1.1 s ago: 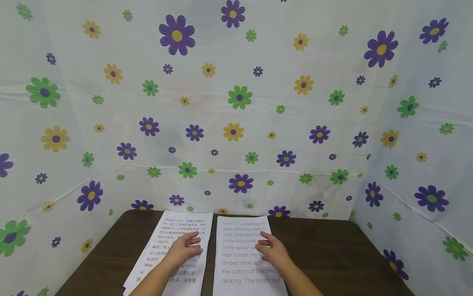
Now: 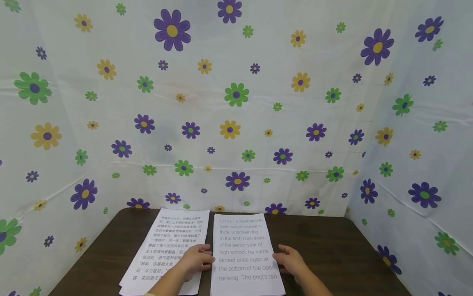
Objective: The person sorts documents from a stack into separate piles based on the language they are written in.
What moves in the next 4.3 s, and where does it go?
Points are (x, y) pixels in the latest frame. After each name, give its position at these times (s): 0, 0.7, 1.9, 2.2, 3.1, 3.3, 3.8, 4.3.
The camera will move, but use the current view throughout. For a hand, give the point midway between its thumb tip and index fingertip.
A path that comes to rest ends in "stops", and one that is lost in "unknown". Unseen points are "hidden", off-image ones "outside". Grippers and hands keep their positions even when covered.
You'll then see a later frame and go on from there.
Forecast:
white sheet with English text: (243, 251) (246, 251) (244, 238) (244, 237) (259, 232) (264, 231) (277, 232) (292, 235)
left hand: (210, 256) (215, 258) (213, 257) (212, 253) (228, 242) (233, 241) (246, 241) (261, 243)
right hand: (276, 253) (275, 259) (274, 250) (273, 248) (290, 245) (295, 243) (309, 244) (325, 248)

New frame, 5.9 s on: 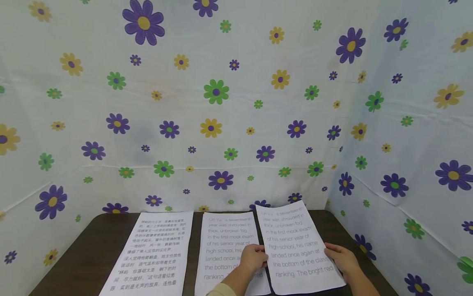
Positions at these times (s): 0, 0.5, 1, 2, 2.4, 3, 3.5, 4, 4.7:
left hand: (267, 255) (273, 259) (276, 261) (259, 248) (242, 240) (213, 232) (195, 231) (192, 237) (197, 250)
right hand: (327, 251) (329, 253) (329, 251) (318, 240) (304, 235) (286, 233) (276, 233) (269, 235) (262, 244)

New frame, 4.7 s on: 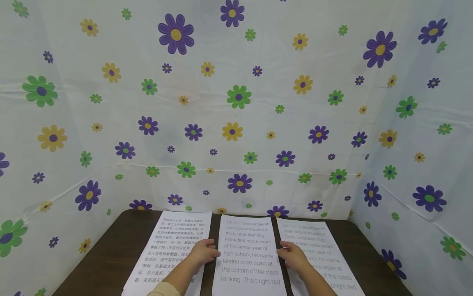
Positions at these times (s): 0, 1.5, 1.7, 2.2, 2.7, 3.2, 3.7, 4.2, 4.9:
white sheet with English text: (248, 252) (247, 252) (246, 252) (245, 249) (244, 242) (245, 235) (246, 230) (260, 230) (280, 232)
left hand: (215, 250) (216, 253) (216, 250) (215, 248) (215, 243) (212, 236) (214, 232) (226, 230) (246, 232)
right hand: (280, 250) (275, 258) (275, 257) (274, 256) (275, 247) (276, 239) (279, 234) (292, 234) (313, 236)

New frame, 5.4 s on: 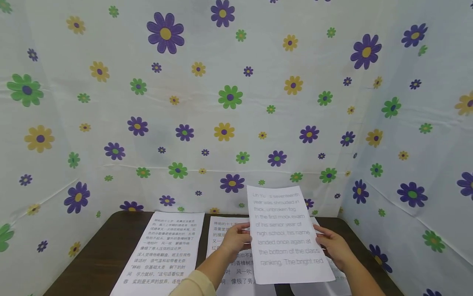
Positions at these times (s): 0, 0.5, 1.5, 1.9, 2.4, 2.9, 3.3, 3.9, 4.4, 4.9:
white sheet with English text: (285, 232) (294, 236) (306, 248) (306, 252) stops
left hand: (251, 234) (263, 238) (274, 248) (277, 253) (280, 260) (282, 261) (281, 259) (266, 249) (243, 239) (221, 234)
right hand: (317, 235) (328, 239) (337, 251) (338, 255) (338, 256) (338, 256) (340, 255) (323, 242) (305, 237) (291, 235)

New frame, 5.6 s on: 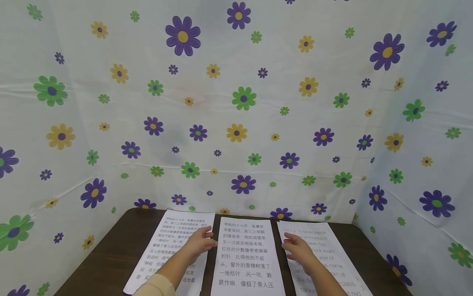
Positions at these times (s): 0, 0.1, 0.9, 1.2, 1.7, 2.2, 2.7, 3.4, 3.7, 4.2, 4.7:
white sheet with Chinese text: (247, 253) (247, 253) (247, 254) (248, 254) (247, 253) (246, 250) (244, 244) (245, 236) (240, 234) (227, 231) (209, 230)
left hand: (212, 238) (212, 240) (215, 250) (216, 254) (218, 255) (216, 251) (213, 244) (213, 236) (208, 235) (194, 232) (175, 234)
right hand: (284, 242) (283, 242) (276, 254) (276, 257) (276, 260) (274, 259) (274, 258) (275, 245) (272, 241) (259, 237) (241, 236)

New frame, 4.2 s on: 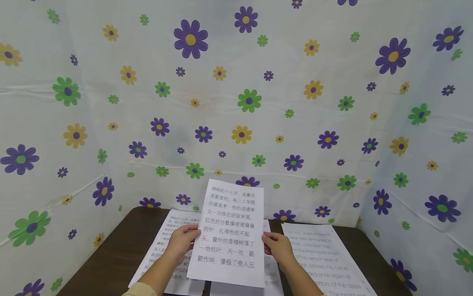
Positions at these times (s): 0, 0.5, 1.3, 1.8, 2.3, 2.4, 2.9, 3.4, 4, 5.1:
white sheet with Chinese text: (231, 231) (213, 230) (187, 238) (181, 244) (181, 245) (181, 246) (180, 248) stops
left hand: (198, 232) (179, 233) (152, 241) (146, 246) (147, 247) (147, 248) (146, 248) (146, 248) (142, 244) (187, 234)
right hand: (263, 238) (245, 236) (218, 241) (212, 245) (211, 248) (211, 248) (209, 251) (208, 252) (207, 251) (224, 241)

